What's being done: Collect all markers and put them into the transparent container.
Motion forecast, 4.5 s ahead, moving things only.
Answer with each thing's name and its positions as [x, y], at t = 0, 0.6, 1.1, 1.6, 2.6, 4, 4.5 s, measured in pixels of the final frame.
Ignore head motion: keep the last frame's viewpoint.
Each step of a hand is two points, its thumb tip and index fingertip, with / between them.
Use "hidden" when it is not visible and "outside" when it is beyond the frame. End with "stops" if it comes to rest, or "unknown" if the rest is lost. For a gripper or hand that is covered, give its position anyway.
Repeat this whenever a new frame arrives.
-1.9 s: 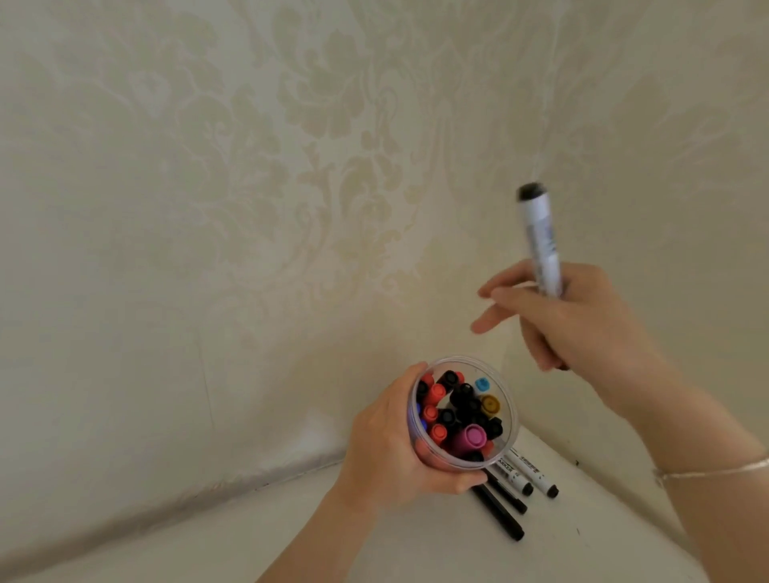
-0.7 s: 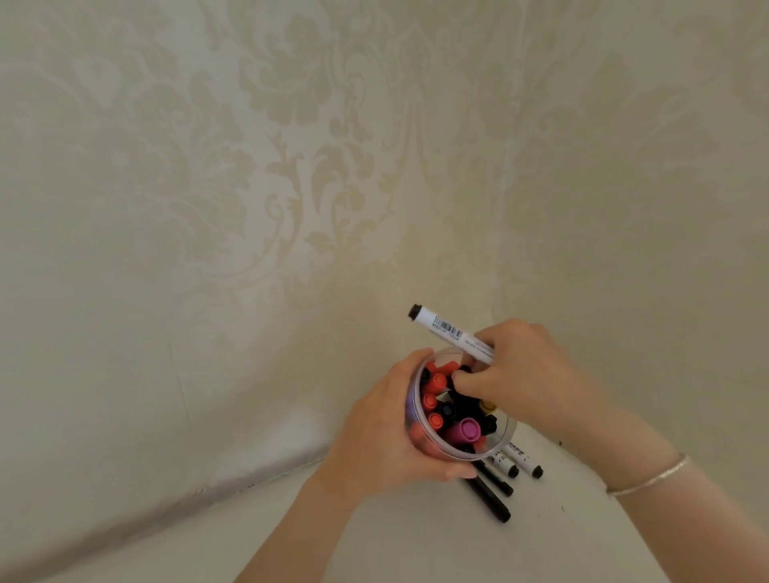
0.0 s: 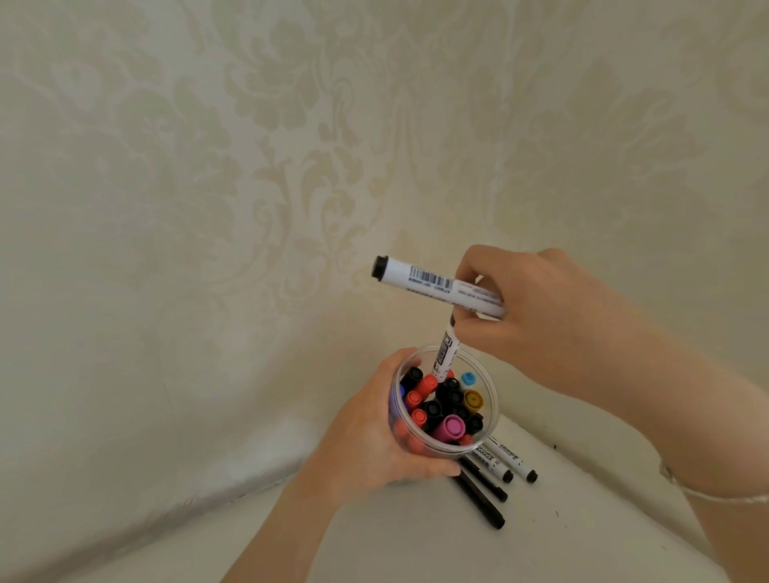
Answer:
transparent plastic container: [445, 405] [439, 401] [421, 397] [434, 375] [428, 377] [427, 373] [428, 366]
white marker with black cap: [457, 292] [441, 308] [452, 286] [449, 275] [445, 274] [433, 330] [457, 325]
white marker with black cap: [447, 349] [450, 346] [416, 306] [429, 297] [437, 305] hidden hidden
left hand: [462, 475]/[434, 351] [463, 469]/[428, 351] [478, 414]/[394, 346] [492, 430]/[402, 341] [480, 420]/[389, 339] [482, 409]/[386, 327] [470, 406]/[378, 327]
right hand: [450, 304]/[453, 302] [444, 307]/[461, 300] [434, 289]/[430, 270] [448, 283]/[420, 255] [450, 270]/[415, 252] [428, 319]/[415, 334] [474, 328]/[467, 333]

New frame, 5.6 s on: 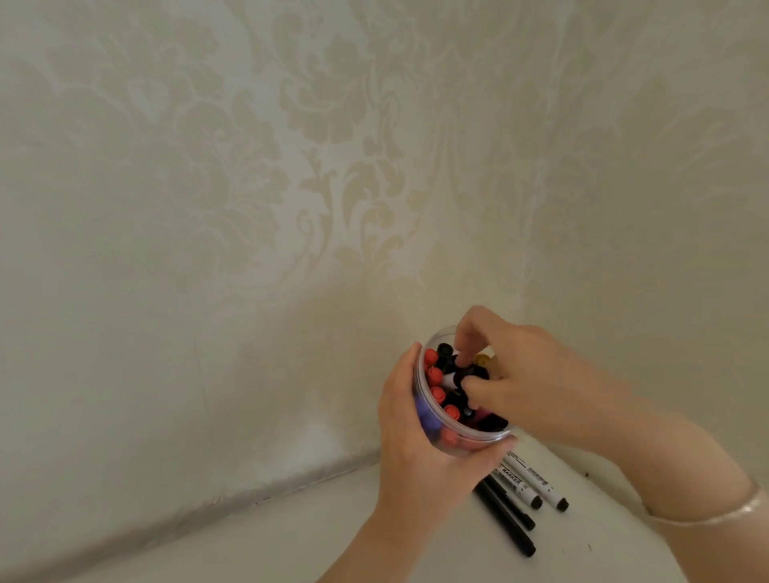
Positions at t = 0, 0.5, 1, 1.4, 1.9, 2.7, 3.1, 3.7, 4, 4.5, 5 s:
transparent plastic container: [460, 397] [463, 399] [461, 402] [481, 415] [465, 415] [467, 429] [468, 434] [481, 439] [479, 452] [477, 434] [473, 425]
left hand: [512, 448]/[427, 350] [514, 452]/[434, 351] [512, 458]/[436, 358] [514, 461]/[435, 360] [516, 466]/[437, 357] [508, 480]/[439, 368] [510, 492]/[451, 367] [523, 494]/[472, 383] [519, 498]/[490, 405] [501, 500]/[473, 367] [502, 495]/[474, 360]
right hand: [456, 372]/[448, 359] [474, 402]/[475, 403] [468, 397]/[465, 396] [499, 413]/[473, 398] [457, 377]/[458, 362] [476, 425]/[466, 433] [496, 448]/[492, 461] [533, 527]/[471, 484] [536, 541]/[476, 475] [541, 525]/[466, 503] outside

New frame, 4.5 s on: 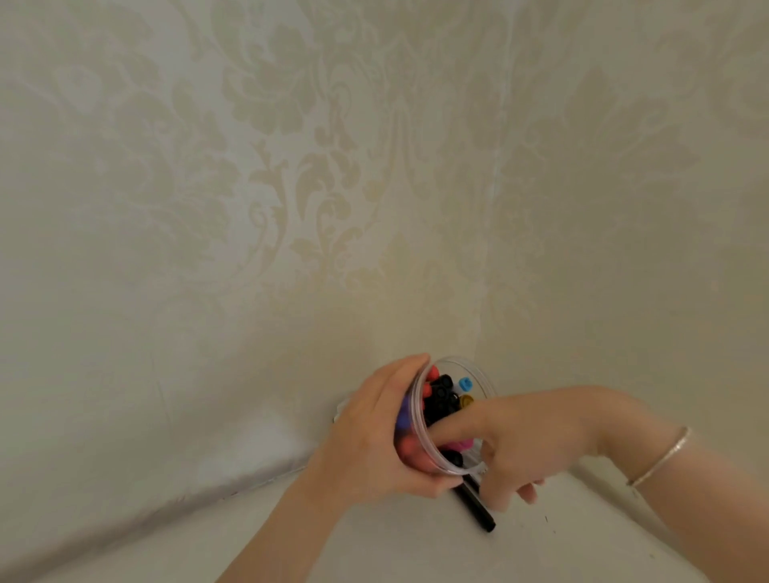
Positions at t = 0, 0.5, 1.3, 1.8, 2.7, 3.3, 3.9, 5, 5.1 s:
transparent plastic container: [433, 417] [428, 409] [405, 445] [388, 466] [399, 458] [385, 441] [383, 429] [374, 435] [379, 435]
black marker: [473, 504] [473, 504] [473, 504] [473, 504] [473, 504] [473, 504] [457, 493] [408, 317] [410, 313]
black marker: [476, 487] [476, 487] [476, 487] [476, 487] [476, 487] [476, 487] [482, 493] [393, 315] [395, 312]
left hand: [455, 478]/[429, 353] [455, 473]/[429, 346] [432, 468]/[454, 365] [409, 458]/[435, 394] [418, 458]/[442, 392] [390, 447]/[420, 372] [388, 438]/[412, 371] [358, 459]/[407, 376] [360, 458]/[411, 377]
right hand: [487, 498]/[418, 482] outside/[328, 578] [414, 447]/[398, 434] [387, 452]/[396, 327] [404, 436]/[395, 329] [427, 350]/[413, 335] [439, 451]/[439, 442] [377, 318]/[384, 316] [380, 312]/[386, 310]

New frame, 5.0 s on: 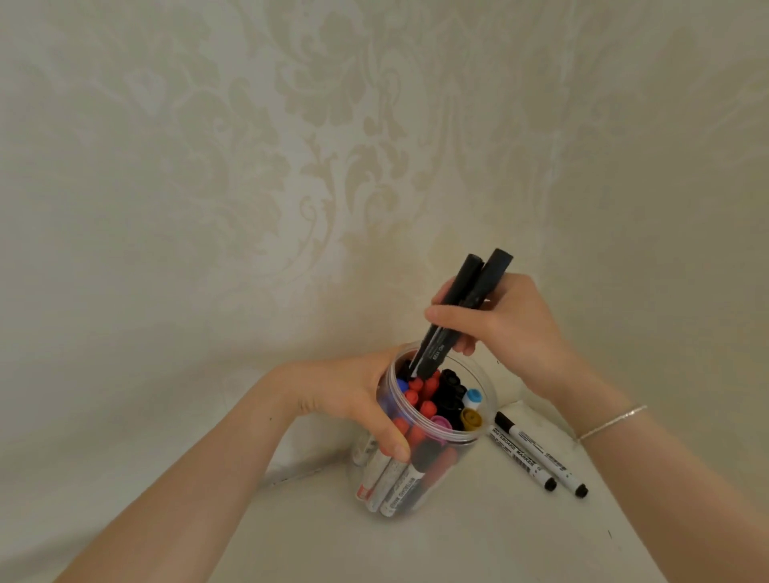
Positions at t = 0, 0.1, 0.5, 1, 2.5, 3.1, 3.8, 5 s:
black marker: [466, 313] [468, 308] [470, 331] [473, 348] [444, 349] hidden hidden hidden
black marker: [448, 310] [450, 307] [455, 327] hidden hidden hidden hidden hidden
white marker with black cap: [541, 454] [541, 454] [541, 454] [541, 454] [541, 454] [541, 454] hidden [456, 314]
white marker with black cap: [521, 457] [521, 457] [521, 457] [521, 457] [521, 457] [521, 457] hidden [460, 326]
left hand: [407, 457]/[457, 373] [409, 456]/[461, 375] [413, 455]/[468, 377] [413, 453]/[465, 374] [417, 459]/[468, 399] [412, 458]/[471, 385] [414, 455]/[472, 380] [409, 455]/[467, 376]
right hand: [428, 313]/[434, 311] [430, 307]/[437, 305] [433, 333]/[433, 317] [439, 325]/[435, 336] [412, 359]/[423, 352] [496, 334]/[490, 337] [482, 432]/[487, 414] [457, 270]/[466, 298]

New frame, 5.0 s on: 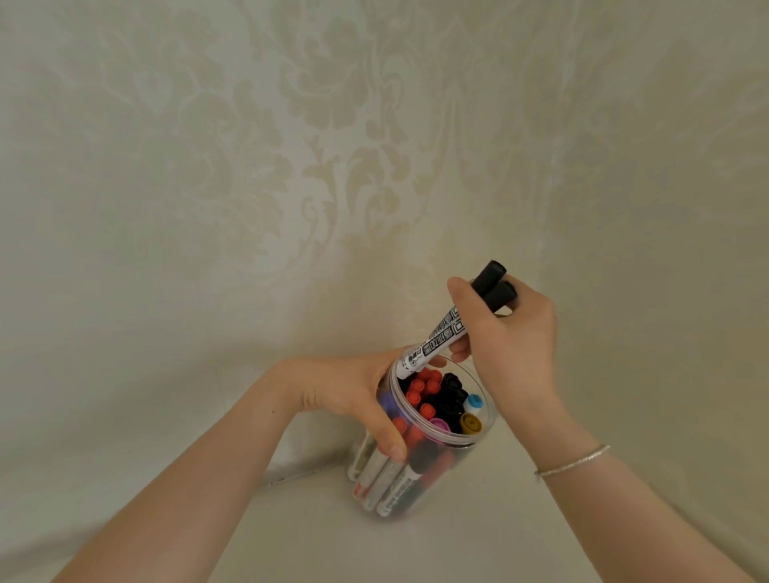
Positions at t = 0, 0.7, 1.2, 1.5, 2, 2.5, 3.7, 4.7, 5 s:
transparent plastic container: [424, 433] [450, 424] [492, 466] [499, 493] [500, 498] [498, 485] [509, 495] [499, 488] [501, 476]
white marker with black cap: [454, 317] [493, 316] [542, 419] [590, 528] [579, 537] [629, 560] [604, 505] [520, 452] [515, 445]
white marker with black cap: [458, 329] [503, 345] [550, 449] [590, 559] [588, 571] outside [627, 546] [548, 496] [566, 516]
left hand: [405, 457]/[465, 379] [438, 483]/[446, 362] [508, 546]/[465, 393] [516, 581]/[463, 423] outside/[471, 409] [508, 564]/[478, 399] [496, 556]/[490, 406] [487, 532]/[483, 411] [488, 520]/[475, 402]
right hand: [456, 274]/[464, 301] [490, 267]/[487, 295] [520, 365]/[517, 380] [548, 481]/[539, 460] [557, 517]/[534, 481] [614, 563]/[579, 526] [599, 492]/[592, 461] [500, 434]/[493, 423] [531, 440]/[505, 406]

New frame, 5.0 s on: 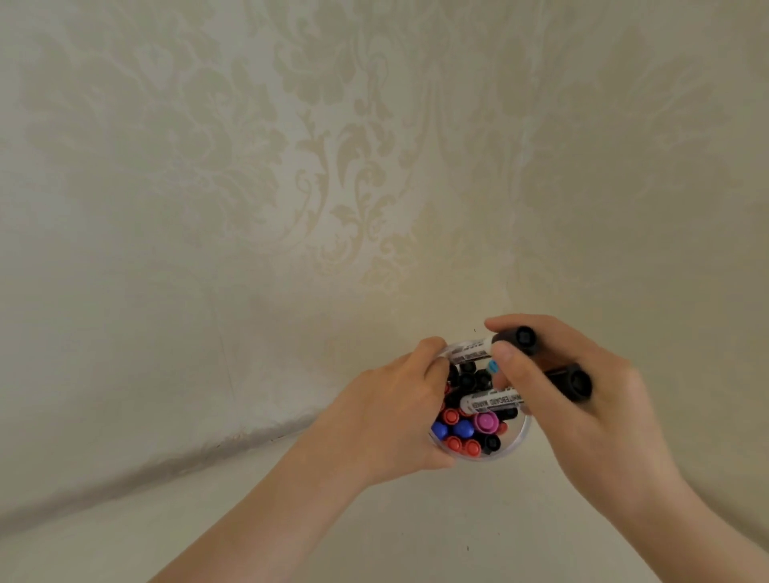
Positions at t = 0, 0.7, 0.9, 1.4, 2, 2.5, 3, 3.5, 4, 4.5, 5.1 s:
transparent plastic container: [478, 406] [490, 413] [483, 394] [484, 394] [491, 393] [489, 393] [486, 397] [484, 391] [483, 389] [482, 386] [467, 379]
white marker with black cap: [524, 394] [520, 388] [531, 361] [553, 363] [530, 348] [516, 344] [498, 342] [477, 337] [472, 347] [467, 346] [455, 341]
left hand: [468, 441]/[456, 349] [463, 476]/[459, 382] [466, 431]/[459, 343] [465, 436]/[457, 351] [471, 429]/[469, 356] [459, 461]/[440, 377] [462, 436]/[445, 366] [467, 433]/[450, 361] [462, 429]/[449, 361] stops
right hand: [500, 353]/[480, 332] [485, 357]/[476, 360] [512, 297]/[513, 354] [543, 316]/[537, 363] [515, 310]/[526, 349] [512, 314]/[516, 347] [483, 313]/[503, 344] [457, 307]/[461, 328] [465, 354]/[441, 336] [469, 339]/[441, 333] [456, 343]/[434, 328]

